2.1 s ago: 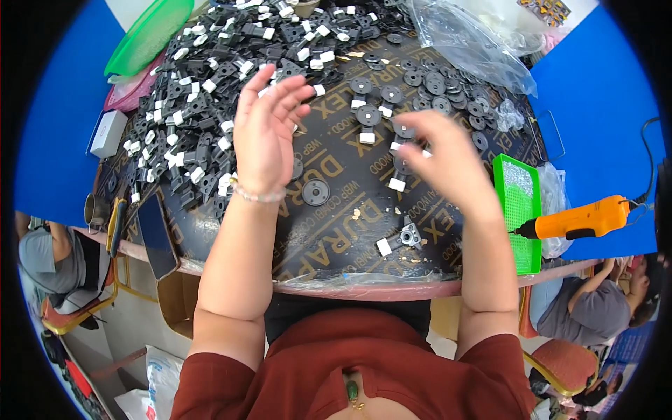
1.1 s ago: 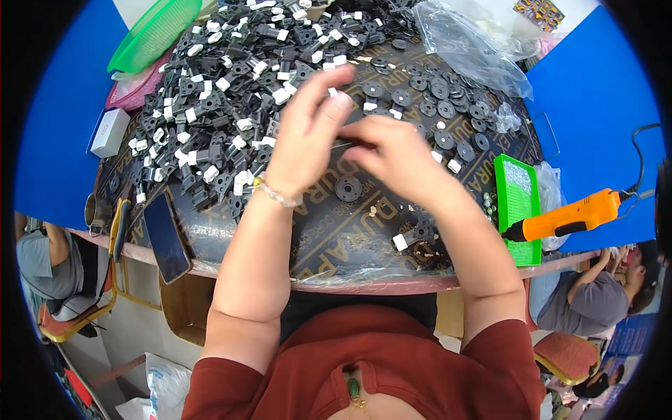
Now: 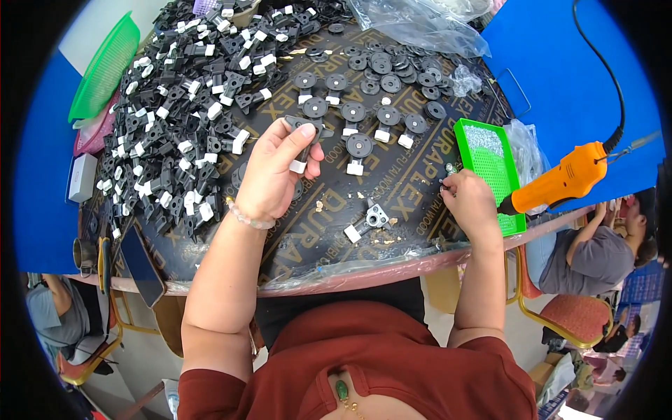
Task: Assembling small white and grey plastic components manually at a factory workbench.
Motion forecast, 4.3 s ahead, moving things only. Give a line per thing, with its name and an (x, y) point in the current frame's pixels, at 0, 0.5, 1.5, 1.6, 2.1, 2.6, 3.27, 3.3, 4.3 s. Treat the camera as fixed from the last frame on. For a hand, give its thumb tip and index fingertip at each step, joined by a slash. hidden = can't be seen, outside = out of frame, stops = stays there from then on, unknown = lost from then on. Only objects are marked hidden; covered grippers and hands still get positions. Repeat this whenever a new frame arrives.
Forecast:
grey bracket with white tip: (303, 142) (324, 145) (316, 152) (314, 150) (320, 146) (327, 148) (333, 149) (333, 151) (337, 159)
grey plastic disc: (436, 109) (436, 109) (435, 109) (434, 108) (432, 110) (428, 108) (372, 121) (362, 127) (344, 143)
small metal bearing: (443, 186) (435, 179) hidden hidden (319, 137) (327, 139) (333, 140) (332, 140) hidden
left hand: (310, 126)/(310, 135) (317, 137)/(329, 120) (318, 139)/(323, 128) (317, 138)/(322, 128) (307, 130)/(323, 121) (313, 135)/(331, 123) (319, 137)/(333, 122) (320, 137)/(334, 123) (320, 133)/(342, 124)
right hand: (447, 191)/(449, 188) (439, 184)/(441, 174) (442, 119)/(441, 112) (439, 114)/(439, 104) (434, 116)/(438, 107) (431, 117)/(437, 105) (357, 136)/(379, 104) (348, 144)/(371, 109) (325, 164)/(354, 131)

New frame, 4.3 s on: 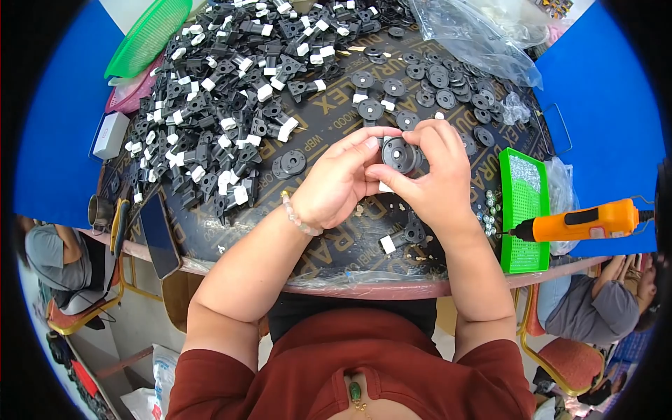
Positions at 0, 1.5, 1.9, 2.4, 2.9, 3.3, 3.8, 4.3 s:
grey bracket with white tip: (388, 168) (339, 109) hidden hidden hidden hidden hidden hidden
grey bracket with white tip: (275, 129) (275, 129) (279, 128) (295, 114) (326, 140) (347, 141) (338, 143) (337, 139)
grey plastic disc: (398, 153) (338, 98) hidden hidden hidden (339, 96) stops
left hand: (377, 138)/(399, 133) (226, 84)/(241, 69) (224, 87)/(240, 69) (311, 89)/(297, 79) (337, 110)/(349, 102) (347, 115)/(354, 104) (357, 118)/(372, 117) (349, 113)/(359, 115)
right hand: (376, 171)/(411, 143) (337, 109)/(333, 84) (289, 135)/(290, 112) (330, 130)/(331, 107) (483, 232)/(484, 224) (479, 216)/(481, 210) (480, 217)/(483, 213) (496, 210)/(496, 206)

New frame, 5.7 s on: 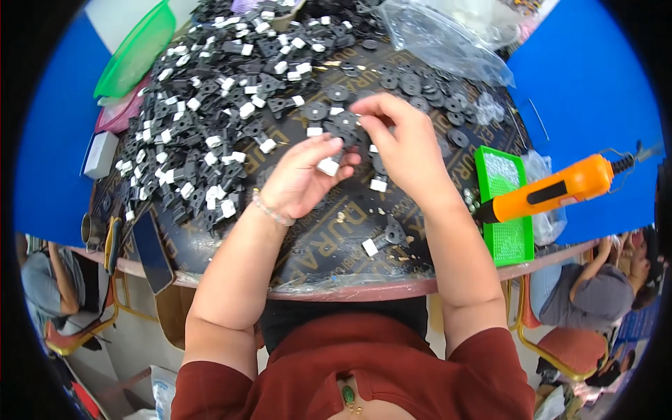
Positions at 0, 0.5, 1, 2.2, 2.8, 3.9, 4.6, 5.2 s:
grey bracket with white tip: (339, 140) (345, 154) (304, 131) (317, 128) (320, 128) (342, 151) (341, 153) (344, 158)
grey plastic disc: (316, 197) (316, 197) (316, 197) hidden hidden (357, 136) (358, 135) (352, 147)
small metal bearing: (358, 118) (353, 148) hidden hidden hidden hidden hidden hidden
left hand: (337, 142)/(350, 135) (354, 156)/(355, 131) (307, 121)/(310, 112) (323, 120)/(320, 111) (322, 120)/(320, 111) (338, 136)/(350, 128) (333, 136)/(346, 130) (336, 140)/(353, 131)
right hand: (369, 120)/(362, 112) (363, 144)/(357, 135) (337, 181)/(336, 165) (343, 205)/(336, 178) (343, 208)/(337, 184) (366, 156)/(361, 106) (368, 155)/(362, 104) (364, 166)/(351, 118)

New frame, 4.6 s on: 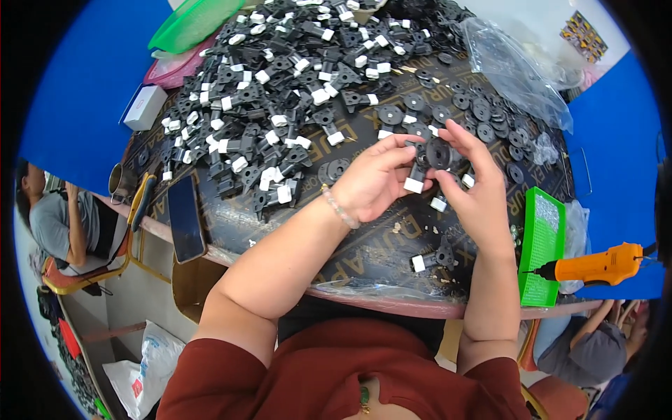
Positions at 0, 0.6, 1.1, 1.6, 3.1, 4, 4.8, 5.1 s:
grey bracket with white tip: (418, 166) (420, 172) (421, 172) (422, 173) (410, 183) (418, 181) stops
grey bracket with white tip: (329, 126) (329, 126) (329, 126) (329, 126) hidden (369, 111) (394, 127) (401, 139)
grey plastic disc: (438, 153) (429, 163) (430, 162) (431, 161) (417, 169) hidden (424, 167) (424, 167)
left hand: (412, 147)/(424, 144) (414, 151)/(431, 146) (414, 152)/(430, 146) (412, 152)/(430, 146) (322, 90)/(338, 77) (358, 99)/(342, 77) (378, 109)/(379, 115) (385, 120)/(390, 126)
right hand: (442, 175)/(449, 124) (436, 185)/(437, 135) (432, 184)/(438, 136) (431, 183)/(438, 137) (420, 186)/(420, 155) (370, 136)/(388, 123) (508, 242)/(508, 237) (513, 250)/(513, 249)

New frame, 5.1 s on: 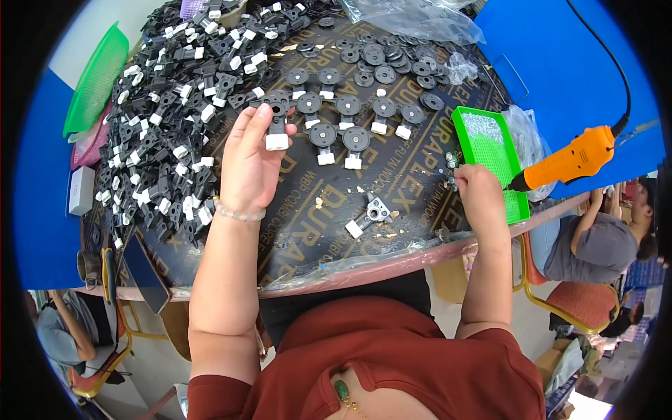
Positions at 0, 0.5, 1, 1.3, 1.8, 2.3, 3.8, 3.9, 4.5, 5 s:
grey bracket with white tip: (276, 120) (281, 124) (283, 125) (302, 116) (324, 137) (334, 146) (335, 141) (335, 140) (337, 146) (355, 151)
grey plastic disc: (432, 102) (432, 102) (432, 102) (432, 102) (432, 102) (432, 102) (374, 102) (368, 104) (343, 132) (355, 135)
small metal bearing: hidden hidden (451, 187) (448, 177) (402, 156) (339, 132) (335, 132) (334, 132) hidden hidden
left hand: (261, 109)/(270, 111) (269, 110)/(275, 113) (269, 113)/(274, 114) (287, 99)/(289, 102) (315, 126)/(322, 111) (328, 134)/(338, 117) (317, 129)/(330, 116) (318, 129)/(331, 116) (325, 133)/(334, 118) (322, 135)/(339, 120)
right hand: (460, 178)/(460, 177) (455, 184)/(456, 184) (446, 183)/(449, 182) (440, 174)/(445, 172) (353, 114)/(356, 114) (348, 134)/(344, 133) (384, 101)/(384, 100) (379, 105)/(381, 104) (341, 151)/(345, 113) (354, 153)/(354, 116)

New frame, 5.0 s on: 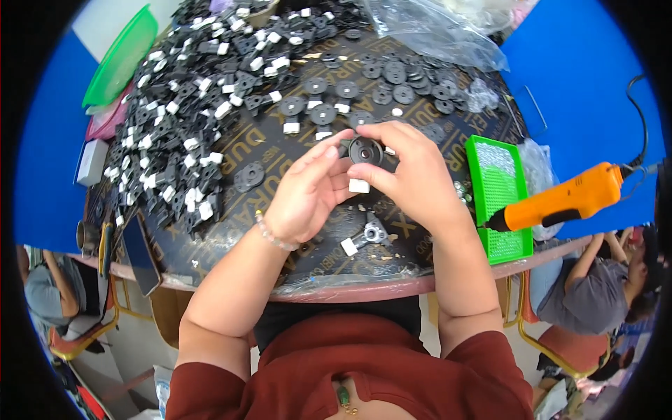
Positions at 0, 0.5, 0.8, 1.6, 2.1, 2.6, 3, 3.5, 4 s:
grey bracket with white tip: (361, 169) (409, 187) (395, 174) (394, 175) (394, 175) (394, 175) (394, 175) (394, 175) hidden
grey bracket with white tip: hidden hidden hidden (216, 177) (220, 180) (272, 174) (340, 163) (337, 159) (352, 172)
grey plastic disc: (364, 152) (414, 173) (399, 160) (398, 160) (398, 160) (398, 160) (398, 160) (398, 160) hidden
left hand: (331, 148)/(351, 134) (303, 137)/(312, 107) (229, 155)/(225, 124) (219, 211)/(210, 184) (222, 200)/(214, 177) (292, 183)/(286, 148) (360, 157)/(358, 139) (355, 156)/(354, 136) (372, 169)/(369, 151)
right hand: (361, 171)/(366, 133) (404, 183)/(418, 158) (390, 170)/(413, 150) (454, 208)/(458, 189) (455, 198)/(453, 194) (450, 189)/(447, 186) (435, 168)/(430, 170) (439, 175)/(434, 176) (393, 177)/(399, 174)

